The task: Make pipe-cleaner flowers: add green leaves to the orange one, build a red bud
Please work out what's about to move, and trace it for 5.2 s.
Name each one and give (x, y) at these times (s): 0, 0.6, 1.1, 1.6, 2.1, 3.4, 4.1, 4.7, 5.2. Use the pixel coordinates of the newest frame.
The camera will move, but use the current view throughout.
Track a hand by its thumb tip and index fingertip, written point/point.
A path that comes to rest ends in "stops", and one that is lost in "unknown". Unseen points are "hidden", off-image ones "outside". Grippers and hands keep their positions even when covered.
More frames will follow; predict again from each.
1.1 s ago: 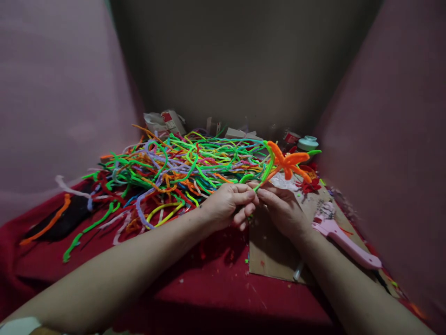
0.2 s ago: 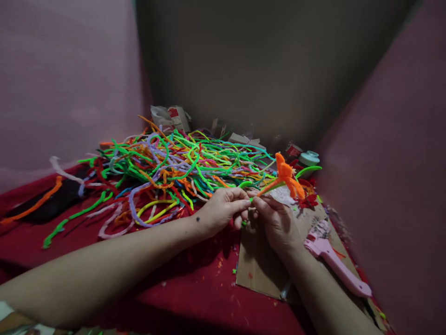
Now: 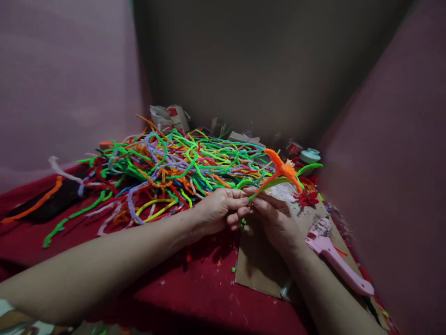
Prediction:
left hand: (252, 201)/(258, 198) (252, 209)/(251, 209) (250, 199)/(248, 209) (255, 201)/(250, 208) (255, 204)/(254, 212) (250, 201)/(246, 210) (253, 202)/(256, 210) (249, 202)/(249, 208) (254, 200)/(248, 206)
right hand: (254, 200)/(248, 190) (258, 199)/(249, 192) (253, 200)/(245, 194) (255, 201)/(247, 196) (253, 202)/(251, 195) (252, 200)/(246, 195) (254, 200)/(248, 194) (253, 200)/(247, 201) (252, 201)/(248, 200)

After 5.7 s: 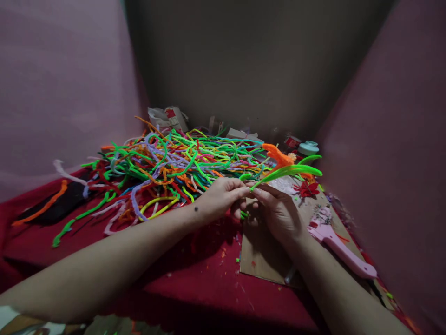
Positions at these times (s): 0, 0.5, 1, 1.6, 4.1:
orange pipe-cleaner flower with green leaves: (273, 167) (256, 173) (251, 174) (254, 175) (253, 180)
left hand: (253, 190)/(249, 202) (257, 191)/(247, 195) (257, 196)/(248, 203) (257, 195)/(255, 192) (253, 202)/(259, 203)
right hand: (254, 191)/(250, 188) (247, 202)/(241, 197) (243, 204)/(241, 213) (243, 201)/(234, 207) (239, 220)/(228, 202)

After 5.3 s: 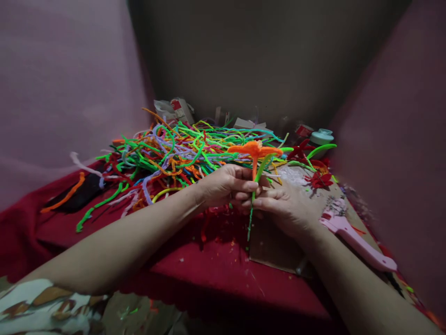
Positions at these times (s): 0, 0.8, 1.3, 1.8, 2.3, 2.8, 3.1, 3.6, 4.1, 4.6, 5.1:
orange pipe-cleaner flower with green leaves: (256, 169) (262, 170) (267, 177) stops
scissors with red and yellow handles: hidden hidden hidden hidden hidden (173, 196) (173, 196) (173, 196) (186, 194) (200, 213) (229, 249)
pile of multicolored pipe cleaners: (185, 156) (185, 156) (185, 156) (185, 156) (185, 156) (191, 150) (194, 143) (189, 146) (186, 151) stops
left hand: (261, 186)/(267, 186) (262, 187)/(267, 188) (272, 197)/(269, 204) (259, 189)/(257, 198) (181, 201)/(176, 205) (183, 172)/(186, 175) (197, 157)/(200, 158) (182, 172)/(190, 177) (182, 199)/(182, 195) unknown
right hand: (252, 202)/(249, 211) (258, 205)/(255, 215) (267, 206)/(263, 216) (271, 201)/(269, 214) (269, 205)/(267, 215) (269, 205)/(265, 211) (268, 203)/(265, 211) (269, 206)/(266, 213) (271, 205)/(267, 214) stops

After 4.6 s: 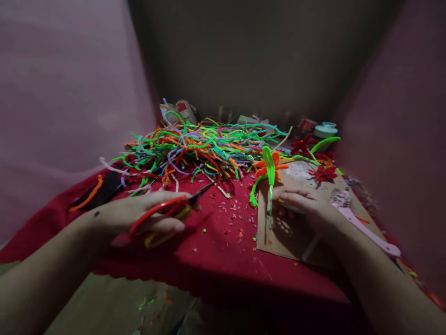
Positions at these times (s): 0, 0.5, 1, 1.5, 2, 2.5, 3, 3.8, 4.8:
orange pipe-cleaner flower with green leaves: (270, 174) (270, 174) (272, 173) (272, 171) (270, 175) (264, 176) (259, 181) (260, 172) (261, 180)
scissors with red and yellow handles: (210, 206) (237, 235) (246, 233) (248, 230) (235, 230) (218, 226) (208, 217) (203, 193) (203, 193)
yellow-green tape roll with white core: hidden hidden hidden hidden (294, 204) (295, 204) (289, 205) (279, 199) (285, 204)
right hand: (277, 197)/(272, 205) (276, 196)/(272, 204) (277, 194)/(276, 207) (277, 196)/(279, 210) (281, 195)/(274, 203) (287, 191)/(278, 199) (279, 194)/(271, 202) (267, 188)/(265, 197) (283, 182)/(280, 179)

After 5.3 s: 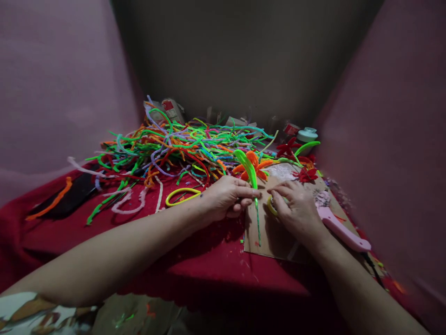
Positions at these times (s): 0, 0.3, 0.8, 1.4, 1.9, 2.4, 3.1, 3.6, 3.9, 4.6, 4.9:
orange pipe-cleaner flower with green leaves: (253, 176) (253, 167) (260, 164) (261, 165) (271, 167) (270, 161) (255, 160) (251, 165) (256, 164) (261, 167) (266, 167)
left hand: (263, 194)/(252, 199) (262, 187)/(258, 191) (253, 196)/(264, 196) (258, 196)/(257, 201) (261, 199)/(256, 199) (254, 193)/(253, 193) (253, 176)/(249, 170) (256, 189)/(251, 189) (256, 182)/(249, 174) (254, 188)/(250, 205) (253, 200)/(254, 212)
right hand: (271, 193)/(265, 197) (258, 213)/(256, 214) (256, 202)/(257, 208) (255, 203)/(255, 210) (253, 203)/(252, 210) (244, 194)/(248, 190) (239, 198)/(241, 200) (237, 202)/(235, 204) (241, 196)/(241, 200) (249, 192)/(244, 194) (252, 190)/(246, 191)

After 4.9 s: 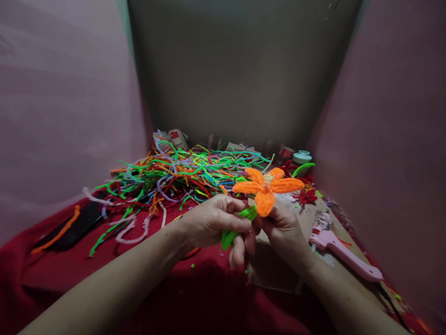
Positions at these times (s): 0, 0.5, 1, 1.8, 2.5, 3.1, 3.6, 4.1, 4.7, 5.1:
orange pipe-cleaner flower with green leaves: (265, 194) (268, 197) (266, 195) (263, 196) (265, 196) (293, 165) (287, 172) stops
left hand: (254, 227)/(256, 239) (241, 193)/(241, 202) (258, 202)/(256, 220) (283, 227)/(278, 237) (291, 229)/(253, 159) (237, 184)/(234, 179) (250, 222)/(257, 217) (229, 182)/(232, 186) (200, 208)/(200, 211) (206, 208)/(208, 212)
right hand: (254, 215)/(248, 217) (256, 214)/(251, 217) (259, 215)/(250, 214) (263, 216)/(256, 220) (263, 219)/(253, 215) (288, 190)/(288, 194) (290, 179)/(291, 183) (277, 178)/(271, 177) (246, 214)/(240, 217) (248, 216)/(242, 220)

